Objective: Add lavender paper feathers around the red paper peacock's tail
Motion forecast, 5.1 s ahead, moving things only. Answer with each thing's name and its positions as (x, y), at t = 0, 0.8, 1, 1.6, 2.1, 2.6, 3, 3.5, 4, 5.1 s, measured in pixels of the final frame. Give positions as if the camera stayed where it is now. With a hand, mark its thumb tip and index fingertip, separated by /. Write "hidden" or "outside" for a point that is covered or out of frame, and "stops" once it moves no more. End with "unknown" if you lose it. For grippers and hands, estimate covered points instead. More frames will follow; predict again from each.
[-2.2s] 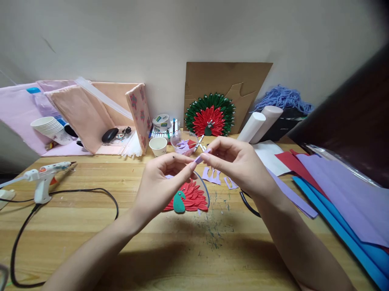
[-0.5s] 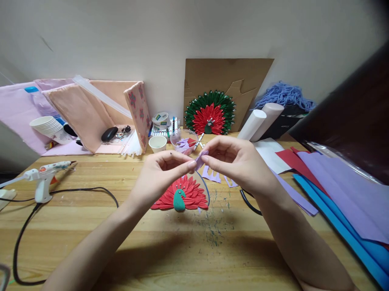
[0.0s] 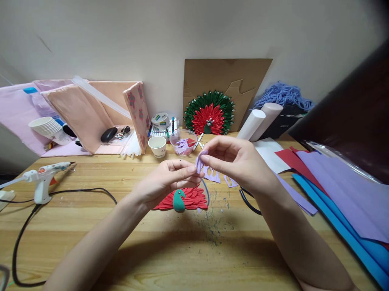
folded lavender paper feather: (200, 161) (199, 157) (197, 156) hidden hidden (77, 213) (66, 225) (62, 228) (52, 230) (3, 243)
white hot glue gun: (46, 176) (46, 176) (46, 176) (46, 176) (46, 176) (46, 176) (46, 176) (46, 176) (46, 176) (53, 180)
left hand: (198, 168)/(198, 173) (197, 166)/(195, 159) (193, 168)/(188, 158) (122, 213)/(124, 219) (82, 231)/(92, 225) (80, 218)/(94, 208) (64, 229)/(79, 224) (62, 235)/(66, 221) (51, 235)/(59, 222) outside/(6, 240)
right hand: (200, 158)/(202, 157) (203, 149)/(199, 151) (203, 147)/(198, 148) (139, 212)/(136, 204) (102, 215)/(110, 210) (74, 219)/(92, 209) (55, 236)/(77, 220) (52, 229)/(68, 217) (51, 224)/(65, 215) (36, 195)/(51, 191)

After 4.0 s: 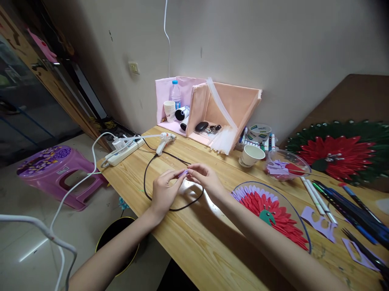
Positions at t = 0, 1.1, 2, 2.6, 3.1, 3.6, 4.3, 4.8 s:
folded lavender paper feather: (185, 174) (149, 163) (147, 165) (147, 164) (147, 165) (146, 164) (142, 160) (159, 176)
white hot glue gun: (164, 140) (167, 140) (168, 164) (167, 163) (167, 162) (167, 161) (168, 147) (164, 148)
left hand: (185, 176)/(187, 171) (147, 164)/(148, 162) (146, 166)/(147, 163) (146, 165)/(147, 163) (146, 166)/(147, 163) (145, 165)/(147, 163) (141, 162)/(141, 158) (155, 180)/(156, 175)
right hand: (189, 170)/(189, 168) (160, 145)/(164, 146) (167, 174)/(166, 179) (167, 173)/(169, 178) (167, 172)/(170, 178) (167, 172)/(169, 178) (163, 155)/(163, 158) (159, 159)/(163, 155)

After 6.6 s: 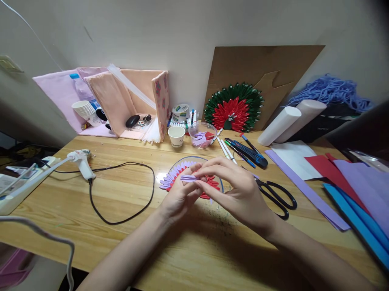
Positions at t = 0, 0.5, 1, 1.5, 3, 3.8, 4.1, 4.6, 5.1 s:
folded lavender paper feather: (189, 178) (188, 180) (214, 150) (211, 162) (205, 163) (204, 165) stops
left hand: (201, 179)/(199, 165) (201, 181)/(205, 172) (191, 170)/(192, 174) (207, 190)/(212, 184) (191, 182)/(196, 178) stops
right hand: (202, 182)/(195, 177) (201, 183)/(195, 181) (219, 155)/(219, 153) (215, 160)/(214, 160) (208, 161)/(206, 160) (206, 164)/(204, 164) stops

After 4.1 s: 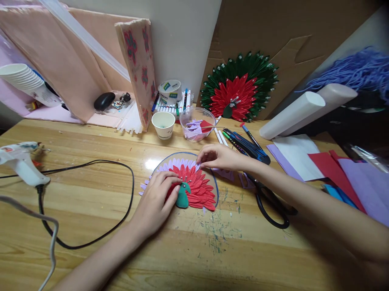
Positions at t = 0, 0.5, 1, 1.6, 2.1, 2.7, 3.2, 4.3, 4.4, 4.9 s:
right hand: (201, 166)/(198, 165) (199, 165)/(197, 166) (199, 166)/(198, 167) (198, 165)/(200, 167) (199, 168)/(199, 169) (198, 168)/(199, 168) (202, 165)/(202, 166) (203, 167)/(202, 167) (203, 167)/(202, 168) (208, 164)/(206, 162)

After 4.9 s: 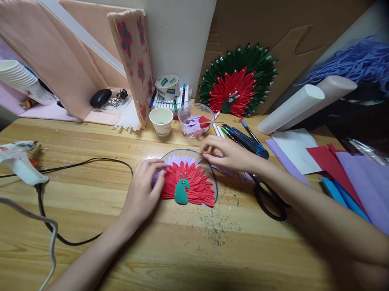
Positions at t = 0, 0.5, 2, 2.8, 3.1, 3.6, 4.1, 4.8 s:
red and lavender paper peacock on round frame: (183, 179) (185, 194) (183, 200) stops
left hand: (164, 174)/(169, 169) (155, 177)/(156, 177) (185, 172)/(183, 173) (186, 173)/(180, 176) stops
right hand: (207, 160)/(204, 158) (227, 189)/(218, 180) (189, 174)/(191, 177) (191, 175)/(191, 177) (187, 176)/(192, 178) (189, 175)/(191, 177) (190, 177)/(192, 180) (192, 176)/(192, 177)

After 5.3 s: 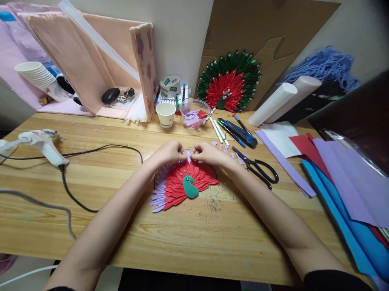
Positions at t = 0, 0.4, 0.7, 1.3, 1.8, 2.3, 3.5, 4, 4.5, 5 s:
left hand: (185, 157)/(182, 160) (184, 156)/(182, 158) (180, 148)/(179, 147) (177, 149)/(177, 150) stops
right hand: (193, 158)/(193, 159) (192, 156)/(192, 157) (192, 157)/(191, 157) (185, 155)/(192, 158) (185, 156)/(187, 157) (186, 157)/(188, 159) (189, 157)/(186, 158) stops

